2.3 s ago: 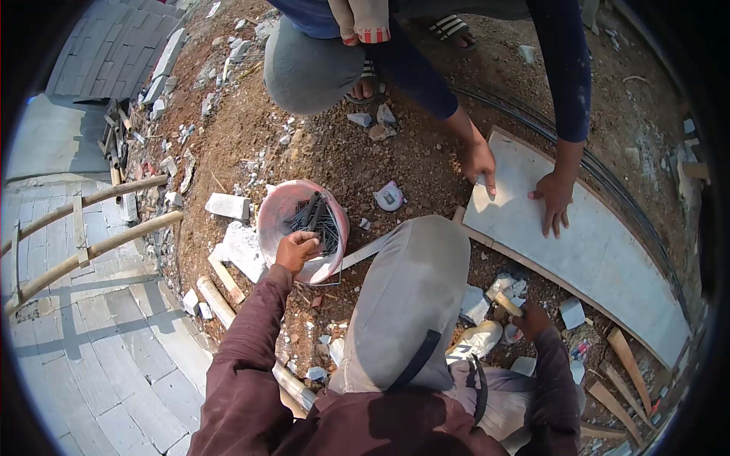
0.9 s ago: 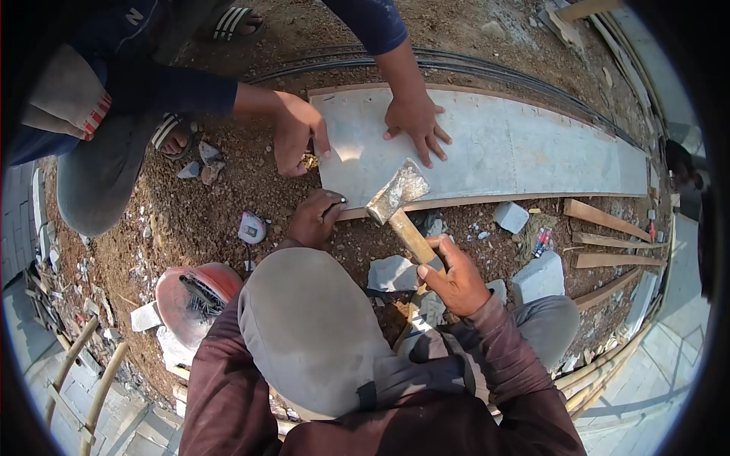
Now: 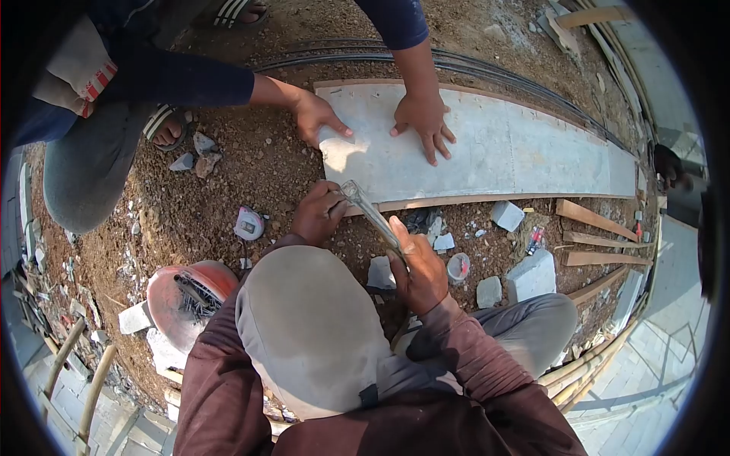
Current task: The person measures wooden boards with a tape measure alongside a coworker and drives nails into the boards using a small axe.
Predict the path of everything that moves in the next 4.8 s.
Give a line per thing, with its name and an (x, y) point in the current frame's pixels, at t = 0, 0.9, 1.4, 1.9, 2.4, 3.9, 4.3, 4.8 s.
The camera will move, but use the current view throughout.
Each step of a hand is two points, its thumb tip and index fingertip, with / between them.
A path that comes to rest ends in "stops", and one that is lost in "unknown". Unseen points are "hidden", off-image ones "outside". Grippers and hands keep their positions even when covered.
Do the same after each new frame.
small axe with wooden handle: (374, 217) (388, 215) (419, 262) (381, 206) (376, 218) (382, 229) (350, 254) (357, 243)
left hand: (343, 204)/(345, 198) (327, 194)/(322, 189) (327, 195)/(322, 191) (327, 194)/(322, 189) (328, 198)/(321, 195) stops
right hand: (390, 256)/(394, 218) (394, 258)/(400, 235) (391, 265)/(405, 242) (390, 241)/(401, 228) (387, 248)/(402, 244) (385, 252)/(396, 236) (365, 258)/(373, 230) (373, 255)/(380, 230)

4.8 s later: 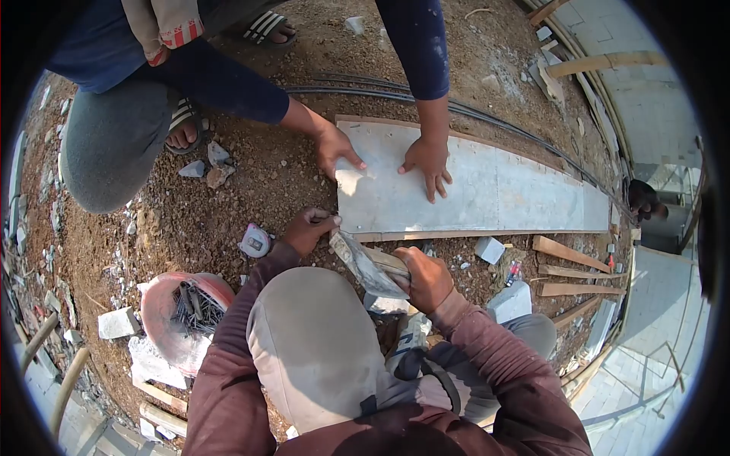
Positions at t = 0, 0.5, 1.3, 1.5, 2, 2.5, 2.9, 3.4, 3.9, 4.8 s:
small axe with wooden handle: (376, 264) (380, 238) (436, 270) (466, 274) (501, 265) (554, 312) (560, 294) (569, 267) (576, 233) (520, 259)
small bunch of steel nails: hidden hidden hidden hidden hidden hidden hidden hidden (521, 271) (484, 290)
left hand: (337, 221)/(332, 222) (340, 216)/(333, 217) (338, 222)/(335, 222) (293, 244)/(298, 245) (207, 340)/(207, 339) (221, 324)/(213, 324) (221, 327)/(215, 325) (193, 336)/(188, 339) (522, 275)/(509, 280) (488, 276)/(484, 287)
right hand: (389, 275)/(397, 253) (394, 264)/(408, 263) (456, 292)/(468, 283) (485, 290)/(493, 281) (512, 287)/(523, 290) (558, 337)/(563, 334) (501, 372)/(505, 368) (486, 347)/(490, 348) (570, 276)/(564, 269) (508, 285)/(506, 287)

